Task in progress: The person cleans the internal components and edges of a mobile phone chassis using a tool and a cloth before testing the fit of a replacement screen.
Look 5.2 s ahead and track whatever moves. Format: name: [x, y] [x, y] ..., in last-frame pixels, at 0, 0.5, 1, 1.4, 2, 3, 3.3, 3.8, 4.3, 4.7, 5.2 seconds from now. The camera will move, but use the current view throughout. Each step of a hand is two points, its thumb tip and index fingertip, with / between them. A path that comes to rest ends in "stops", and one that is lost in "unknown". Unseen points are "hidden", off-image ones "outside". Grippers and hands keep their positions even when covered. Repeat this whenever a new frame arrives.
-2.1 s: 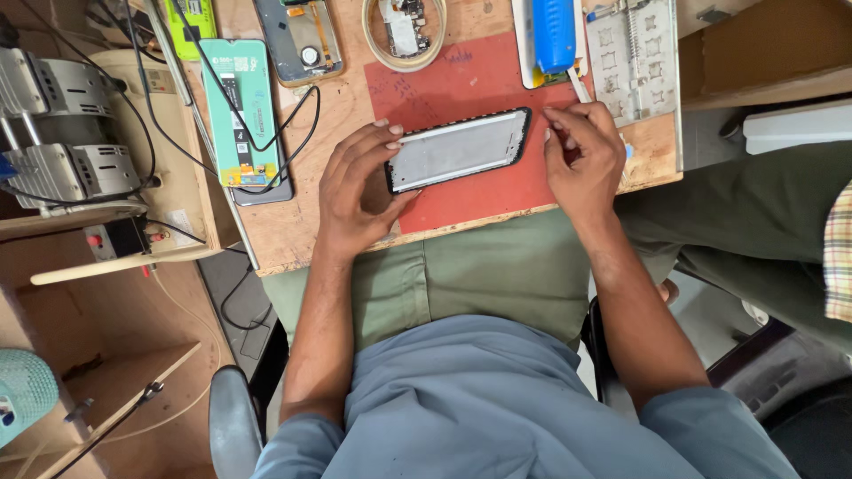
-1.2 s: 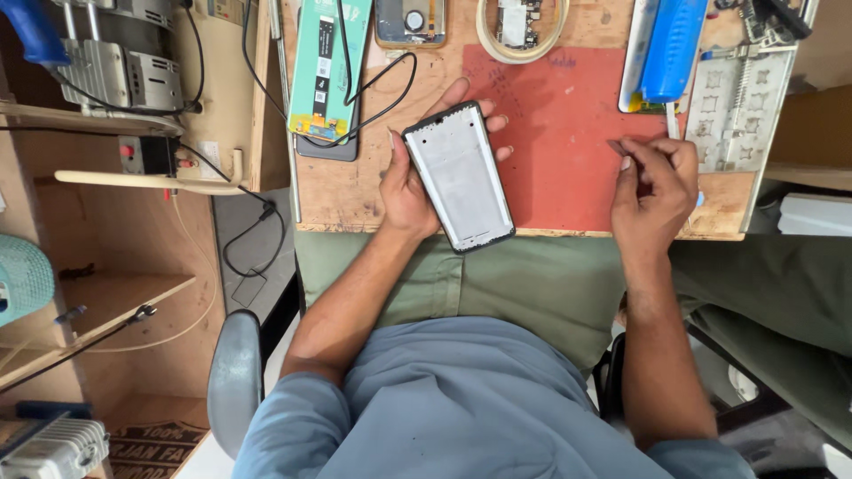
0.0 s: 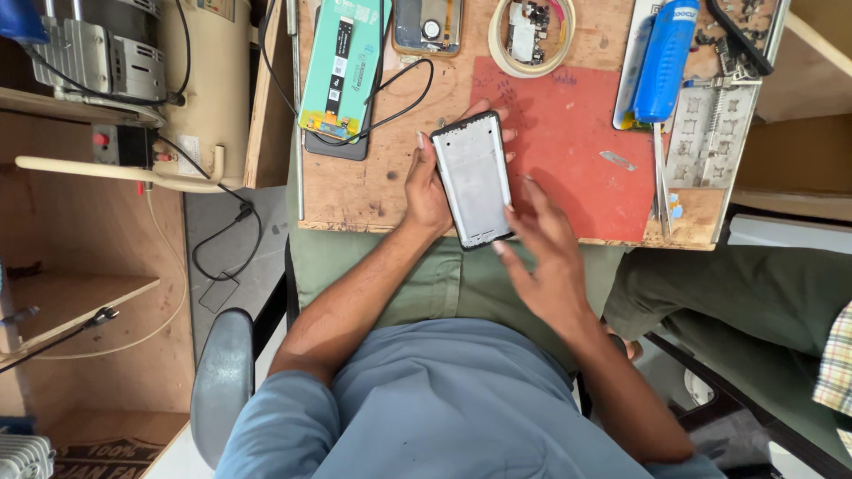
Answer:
black and silver phone chassis: [474, 180] [520, 186] [524, 198] [522, 199] [506, 217] [515, 204] [525, 204] [519, 145] [543, 170] [548, 173] [543, 177]
left hand: [417, 131]/[485, 100] [490, 129]/[496, 133] [489, 126]/[510, 139] [489, 129]/[508, 132] [468, 136]/[474, 164] [471, 141]/[492, 161] [466, 126]/[518, 137] [512, 138]/[521, 110] [539, 180]/[542, 83] [536, 156]/[543, 90] [539, 154]/[544, 106]
right hand: [503, 245]/[512, 199] [554, 224]/[564, 204] [533, 236]/[546, 258] [536, 238]/[541, 241] [517, 257]/[519, 223] [531, 232]/[528, 206] [527, 238]/[533, 200] [532, 211]/[576, 140] [555, 208]/[574, 177] [562, 216]/[567, 179] [556, 202]/[558, 173]

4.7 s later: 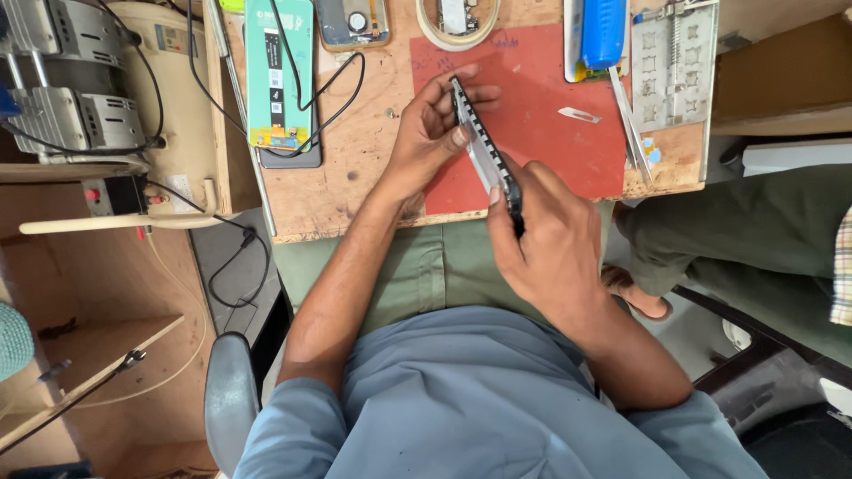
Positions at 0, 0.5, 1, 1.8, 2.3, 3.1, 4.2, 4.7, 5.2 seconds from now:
black and silver phone chassis: [485, 150] [486, 155] [485, 157] [480, 162] [477, 162] [474, 162] [510, 152] stops
left hand: [471, 135]/[474, 69] [482, 134]/[483, 86] [478, 139]/[484, 87] [472, 141]/[481, 108] [471, 145]/[475, 112] [464, 134]/[477, 108] [462, 75]/[555, 99] [433, 96]/[491, 108] [449, 100]/[492, 111]
right hand: [498, 190]/[496, 152] [494, 177]/[491, 149] [498, 182]/[492, 148] [488, 192]/[488, 146] [483, 199]/[486, 153] [476, 181]/[478, 142] [553, 127]/[561, 96] [443, 111]/[453, 92] [460, 99]/[468, 92]

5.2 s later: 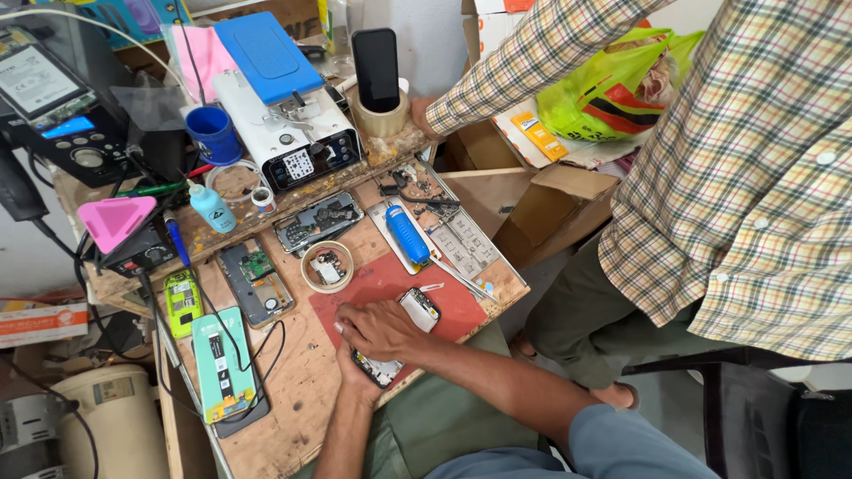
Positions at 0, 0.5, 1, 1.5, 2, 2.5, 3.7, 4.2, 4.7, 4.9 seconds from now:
black and silver phone chassis: [397, 337] [394, 338] [389, 350] [389, 354] [390, 352] [366, 369] [379, 358] [376, 353] stops
left hand: [342, 324]/[375, 317] [344, 326]/[369, 314] [337, 322]/[379, 316] [335, 326]/[390, 315] [342, 331]/[386, 314] [307, 342]/[359, 307] [383, 348]/[339, 311] [373, 343]/[348, 308] stops
right hand: [341, 326]/[346, 318] [340, 327]/[344, 318] [349, 330]/[356, 329] [343, 345]/[366, 344] [347, 342]/[363, 341] [366, 338]/[357, 315] [401, 392]/[389, 348] [372, 380]/[368, 343] [369, 367]/[365, 345] [371, 370]/[366, 347]

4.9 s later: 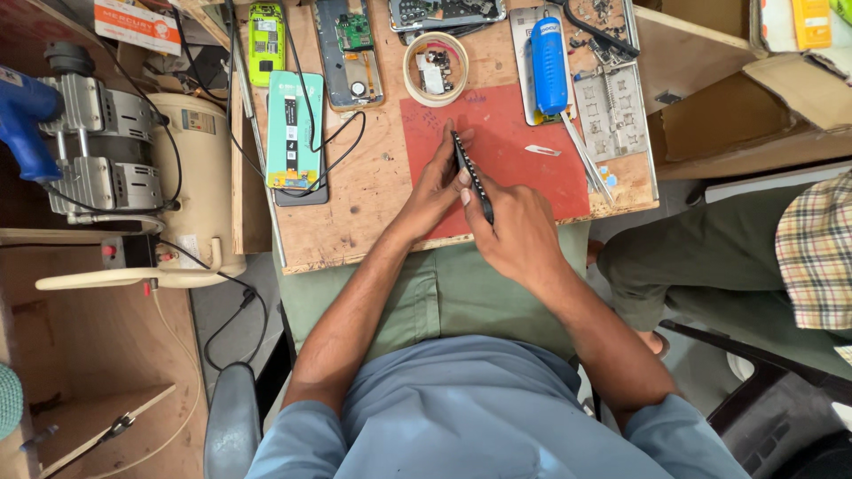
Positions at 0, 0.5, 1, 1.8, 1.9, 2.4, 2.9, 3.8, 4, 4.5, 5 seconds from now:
black and silver phone chassis: [471, 177] [451, 174] [463, 179] [461, 187] [463, 179] [465, 183] [462, 187] [453, 181] [455, 179] [456, 177] [468, 153]
left hand: [472, 170]/[448, 118] [430, 157]/[452, 144] [419, 132]/[470, 132] [421, 150]/[452, 154] [429, 153]/[457, 153] [427, 144]/[455, 147] [405, 136]/[454, 147] [406, 143]/[440, 146] [405, 142]/[440, 149] [424, 183]/[439, 86] [418, 122]/[395, 72]
right hand: [467, 193]/[468, 167] [441, 213]/[461, 161] [429, 179]/[431, 140] [421, 148]/[435, 147] [424, 152]/[438, 151] [430, 146]/[429, 128] [417, 164]/[417, 125] [409, 149]/[426, 153] [412, 148]/[425, 149] [497, 114]/[520, 66] [481, 147]/[477, 115]

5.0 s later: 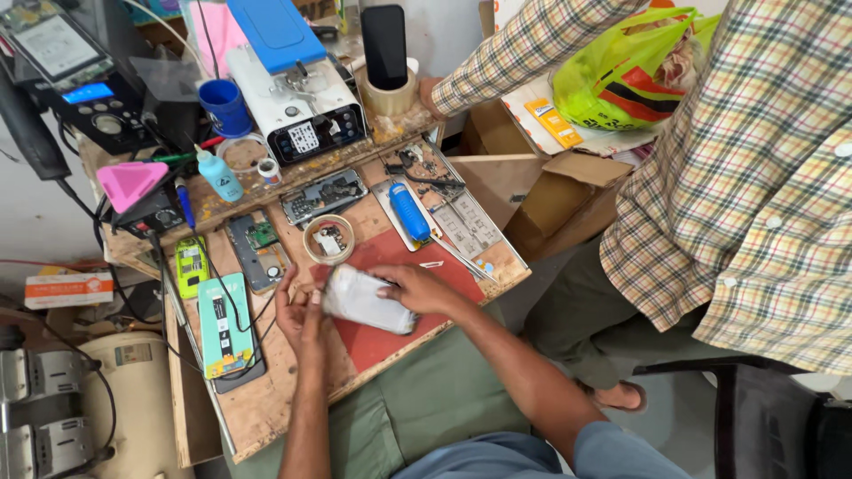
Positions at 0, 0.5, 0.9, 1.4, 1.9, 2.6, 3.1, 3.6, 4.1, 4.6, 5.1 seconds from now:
black and silver phone chassis: [370, 299] [372, 318] [382, 321] [383, 331] [381, 326] [396, 330] [392, 334] [387, 323] [369, 310] [372, 317] [356, 294]
left hand: [320, 292]/[294, 265] [351, 308]/[337, 309] [367, 278]/[359, 297] [369, 285]/[368, 299] [368, 291]/[366, 301] [379, 297]/[373, 305] [377, 298]/[374, 303] [369, 286]/[366, 295] [351, 275]/[347, 285] [358, 282]/[353, 302] [329, 272]/[334, 296]
right hand: [378, 292]/[367, 271] [373, 281]/[390, 284] [373, 281]/[391, 294] [370, 283]/[370, 279] [369, 284]/[360, 264] [368, 263]/[362, 254] [372, 272]/[373, 270] [366, 266]/[368, 261] [357, 275]/[366, 277] [365, 281]/[371, 284] [363, 268]/[364, 277]

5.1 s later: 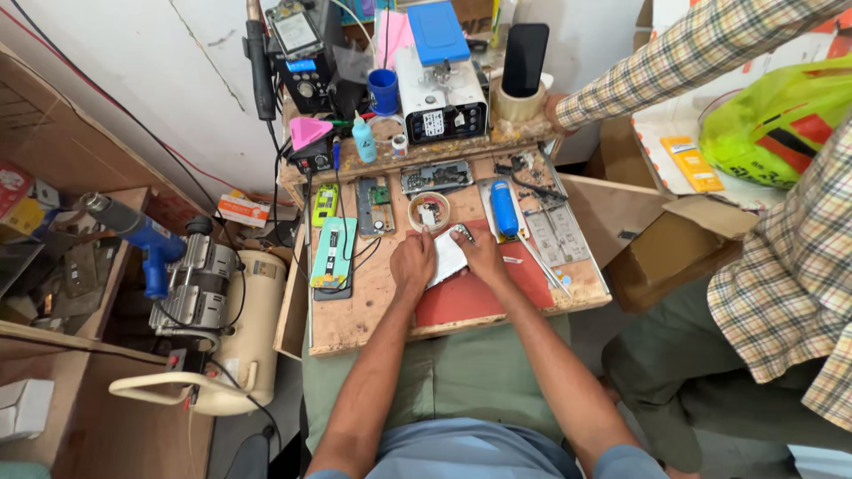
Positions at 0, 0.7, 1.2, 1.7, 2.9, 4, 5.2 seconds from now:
left hand: [427, 230]/[425, 253] [430, 234]/[427, 253] [434, 235]/[429, 254] [431, 237]/[426, 253] [426, 214]/[417, 197] [450, 238]/[435, 210] [470, 203]/[453, 164]
right hand: [455, 234]/[455, 244] [454, 243]/[452, 240] [452, 260]/[454, 237] [447, 255]/[454, 235] [446, 254]/[464, 228] [459, 257]/[456, 245] [461, 241]/[457, 225]

